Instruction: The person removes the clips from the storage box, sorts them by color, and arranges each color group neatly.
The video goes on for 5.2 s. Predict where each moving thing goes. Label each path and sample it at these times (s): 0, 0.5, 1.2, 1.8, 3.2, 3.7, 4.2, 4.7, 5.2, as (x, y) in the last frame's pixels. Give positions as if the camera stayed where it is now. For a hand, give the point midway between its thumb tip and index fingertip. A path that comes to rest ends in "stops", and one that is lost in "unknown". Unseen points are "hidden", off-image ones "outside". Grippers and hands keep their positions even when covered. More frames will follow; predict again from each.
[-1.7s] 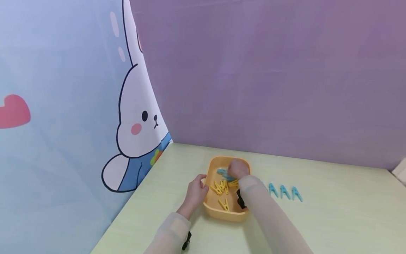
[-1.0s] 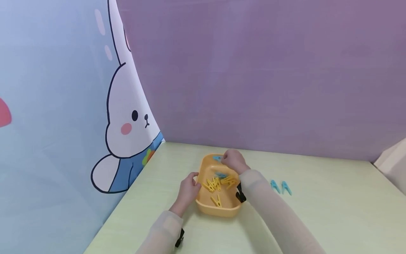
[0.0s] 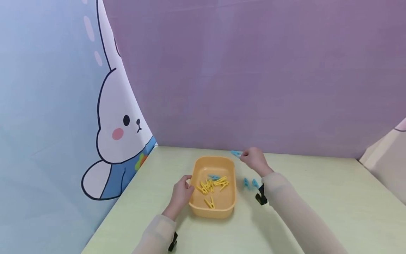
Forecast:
blue clothespin: (237, 154) (250, 156) (261, 160) (272, 164) (285, 176) (289, 181) stops
right hand: (244, 160) (257, 163) (267, 167) (275, 170) (288, 184) (292, 189) (292, 189) stops

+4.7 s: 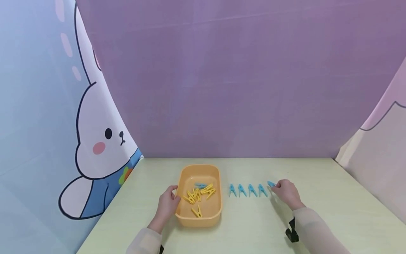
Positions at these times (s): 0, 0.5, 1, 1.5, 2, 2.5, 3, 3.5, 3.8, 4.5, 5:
right hand: (276, 192) (277, 193) (275, 197) (274, 198) (274, 197) (269, 190) (253, 184) (242, 182) (231, 180) (213, 177) (206, 174)

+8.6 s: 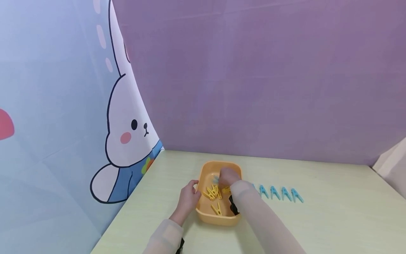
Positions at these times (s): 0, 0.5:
right hand: (221, 185) (218, 175)

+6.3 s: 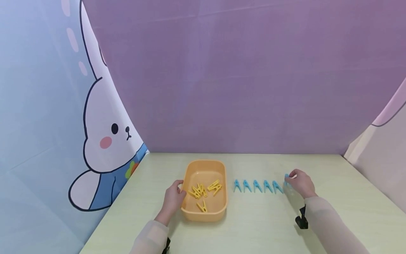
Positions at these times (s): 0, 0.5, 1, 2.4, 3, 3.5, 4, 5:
right hand: (288, 179) (288, 182) (288, 185) (273, 170) (262, 166) (254, 163) (249, 160) (229, 160)

